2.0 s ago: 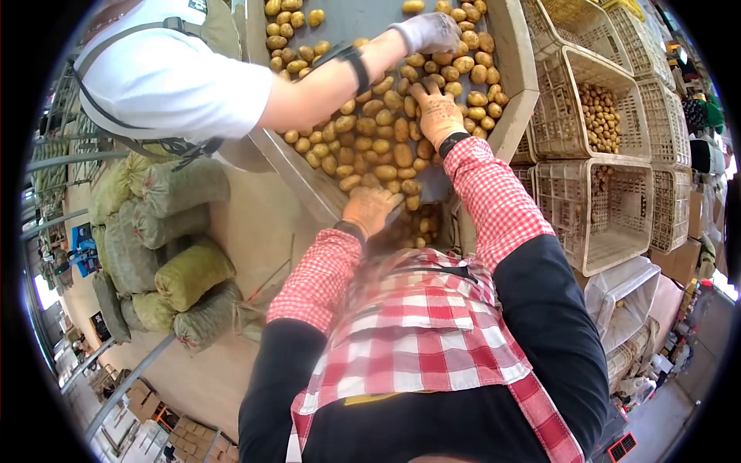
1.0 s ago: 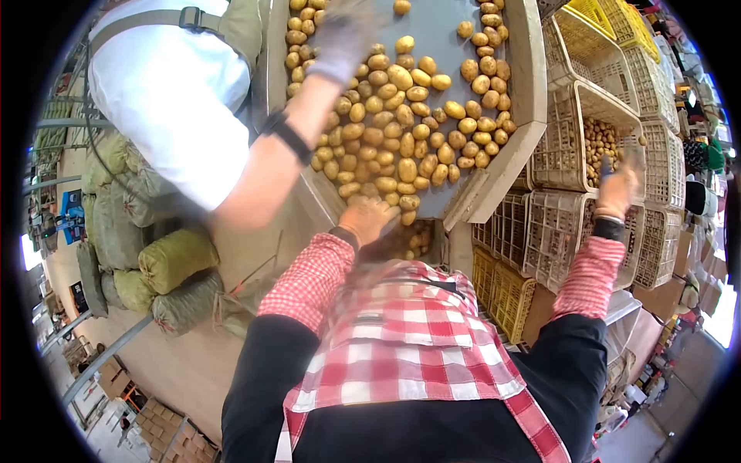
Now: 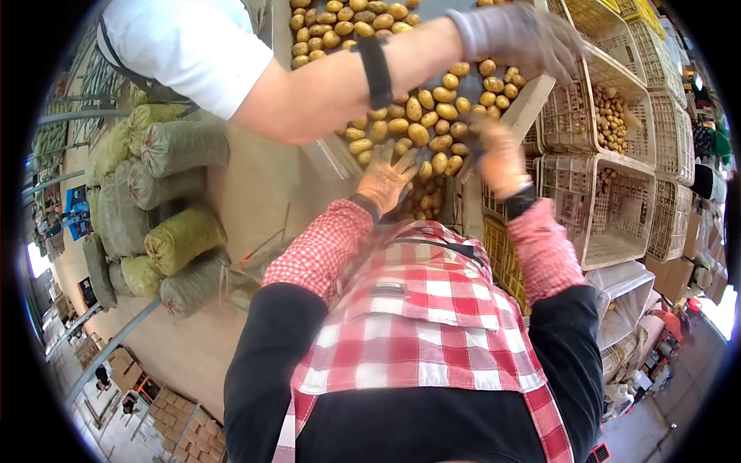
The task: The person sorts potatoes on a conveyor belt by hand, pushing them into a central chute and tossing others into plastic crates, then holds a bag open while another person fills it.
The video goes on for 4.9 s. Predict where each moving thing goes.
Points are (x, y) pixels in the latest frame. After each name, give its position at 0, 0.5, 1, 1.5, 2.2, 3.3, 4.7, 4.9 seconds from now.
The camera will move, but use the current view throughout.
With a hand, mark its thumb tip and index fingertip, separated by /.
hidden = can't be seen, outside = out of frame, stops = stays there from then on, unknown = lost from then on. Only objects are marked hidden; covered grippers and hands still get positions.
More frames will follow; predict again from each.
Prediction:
green woven sack on wire frame: (248, 281) (248, 281) (248, 281) (248, 281) (248, 281) (248, 281) (348, 319) (347, 322)
left hand: (402, 183)/(415, 163) (400, 196)/(410, 176) (415, 188)/(430, 171) (396, 174)/(395, 138) (385, 166)/(397, 137) (329, 286)/(313, 277) (386, 325)/(385, 325) (380, 324)/(380, 325)
right hand: (481, 137)/(474, 119) (405, 161)/(398, 146) (544, 118)/(552, 95) (434, 174)/(419, 146) (432, 164)/(423, 138) (411, 163)/(391, 164) (407, 149)/(385, 154) (405, 146)/(384, 151)

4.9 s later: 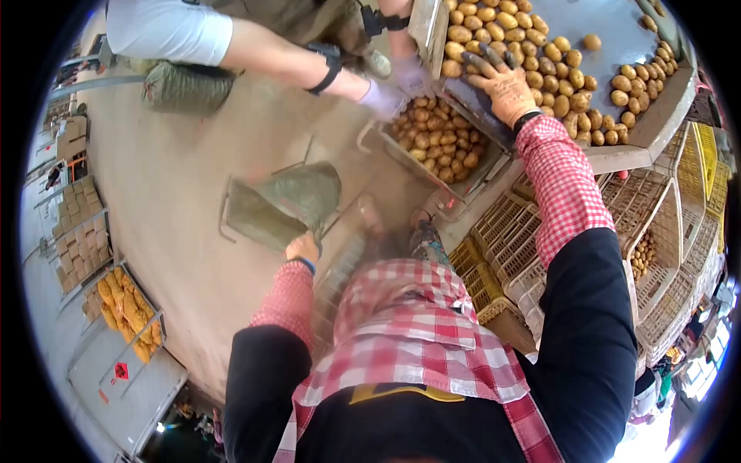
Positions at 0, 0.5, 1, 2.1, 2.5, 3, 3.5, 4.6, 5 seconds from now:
green woven sack on wire frame: (284, 206) (280, 206) (281, 200) (268, 196) (271, 197) (281, 198) (369, 180) (402, 104) (444, 155)
left hand: (311, 239)/(309, 240) (311, 238)/(309, 238) (311, 233)/(308, 234) (309, 229)/(310, 229) (308, 230)/(310, 229) (322, 225)/(323, 225) (432, 186)/(427, 191) (487, 159)/(495, 157) (467, 112)/(483, 121)
right hand: (494, 89)/(471, 77) (495, 88)/(470, 75) (496, 88)/(471, 76) (494, 91)/(467, 77) (494, 90)/(467, 76) (492, 89)/(466, 78) (489, 90)/(467, 78) (490, 96)/(470, 79) (527, 148)/(531, 133)

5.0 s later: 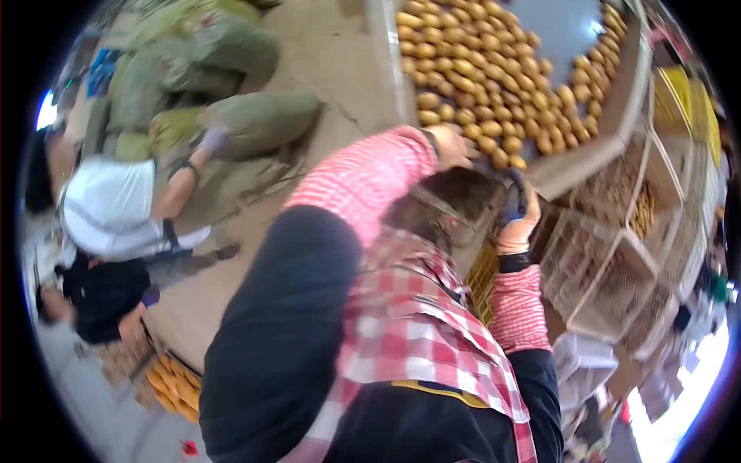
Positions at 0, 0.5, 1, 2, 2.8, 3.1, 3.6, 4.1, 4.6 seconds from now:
green woven sack on wire frame: (446, 206) (427, 202) (422, 202) (448, 196) stops
yellow potato: hidden hidden hidden hidden hidden hidden hidden (502, 125) (570, 145)
left hand: (454, 163)/(469, 165) (442, 156)/(469, 162) (442, 157)/(468, 162) (454, 157)/(472, 165) (446, 159)/(472, 163) (462, 172)/(476, 167) (441, 172)/(458, 163) (446, 155)/(459, 154) (444, 159)/(458, 160)
right hand: (511, 187)/(512, 173) (470, 229)/(484, 217) (477, 235)/(489, 222) (503, 107)/(508, 93) (631, 270)/(642, 269) (539, 148)/(544, 125) (520, 134)/(519, 114) (503, 146)/(502, 124) (575, 165)/(574, 148)

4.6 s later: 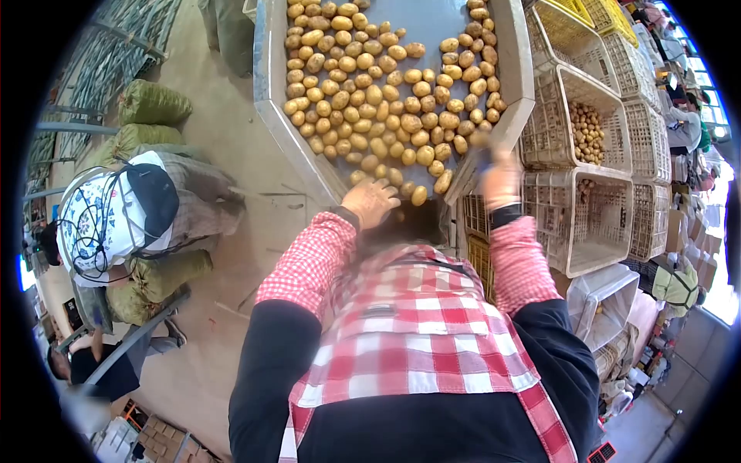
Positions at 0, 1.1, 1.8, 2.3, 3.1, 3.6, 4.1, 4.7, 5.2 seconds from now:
brown potato: hidden hidden hidden hidden hidden (368, 75) (406, 99) hidden hidden
brown potato: hidden hidden hidden hidden hidden hidden hidden (356, 79) (540, 76)
left hand: (382, 209)/(395, 202) (389, 206)/(394, 200) (389, 206)/(392, 202) (385, 203)/(394, 198) (386, 204)/(390, 199) (389, 205)/(391, 199) (388, 205)/(391, 201) (385, 199)/(389, 194) (385, 185)/(388, 183)
right hand: (492, 153)/(483, 140) (378, 165)/(371, 151) (380, 143)/(377, 132) (402, 144)/(391, 130) (391, 112)/(373, 88) (372, 102)/(353, 80) (423, 102)/(412, 88) (361, 94)/(358, 82) (527, 81)/(530, 70)

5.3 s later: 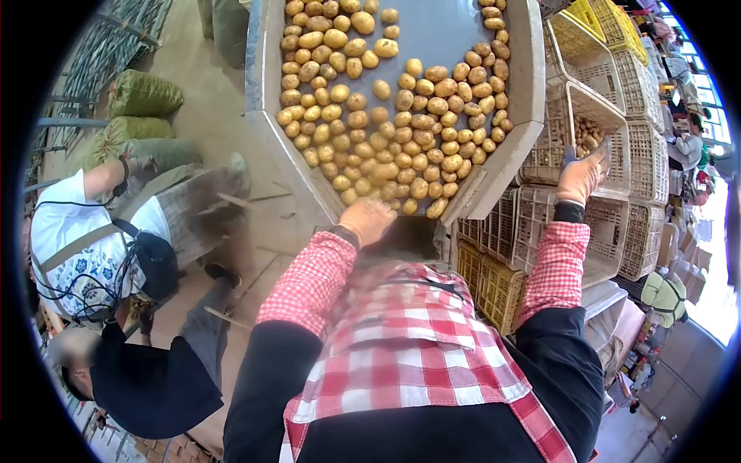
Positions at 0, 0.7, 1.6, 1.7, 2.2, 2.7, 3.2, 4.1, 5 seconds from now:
yellow potato: hidden hidden hidden hidden hidden (377, 177) (597, 170) hidden hidden
left hand: (386, 220)/(388, 217) (389, 238)/(391, 232) (388, 244)/(394, 235) (392, 240)/(399, 229) (388, 242)/(393, 234) (384, 242)/(396, 234) (387, 240)/(391, 235) (390, 239)/(399, 229) (390, 234)/(394, 226)
right hand: (570, 139)/(577, 129) (463, 165)/(449, 149) (416, 209)/(410, 193) (422, 193)/(411, 179) (417, 170)/(410, 155) (387, 186)/(379, 173) (595, 178)/(604, 167) (437, 165)/(419, 148) (316, 124)/(311, 118)

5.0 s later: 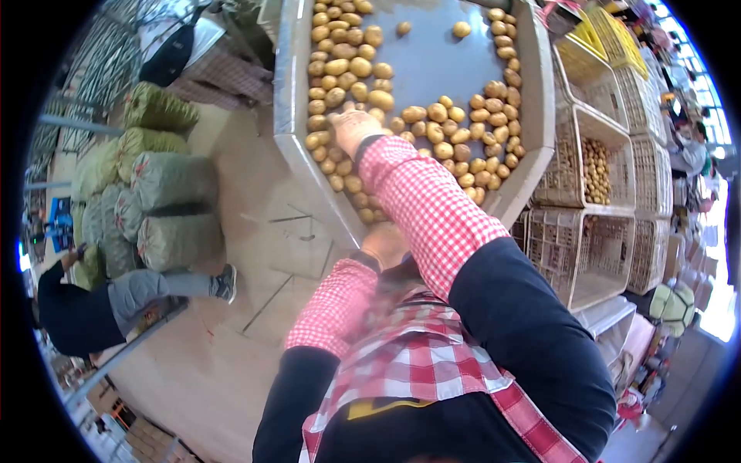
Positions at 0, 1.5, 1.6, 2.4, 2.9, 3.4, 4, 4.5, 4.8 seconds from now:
yellow potato: hidden hidden hidden (360, 155) (589, 173) hidden hidden hidden hidden
yellow potato: hidden hidden hidden hidden hidden (408, 128) (560, 179) hidden hidden
left hand: (408, 241)/(412, 234) (404, 245)/(408, 240) (404, 245)/(408, 239) (414, 245)/(413, 227) (406, 246)/(409, 241) (406, 247)/(409, 240) (408, 246)/(411, 240) (401, 232)/(408, 201) (417, 259)/(431, 240)
right hand: (342, 129)/(337, 123) (441, 111)/(425, 101) (409, 124)/(394, 115) (362, 172)/(359, 164) (586, 175)/(590, 156) (413, 147)/(402, 135) (515, 192)/(513, 169) (440, 238)/(434, 222) (441, 173)/(434, 156)

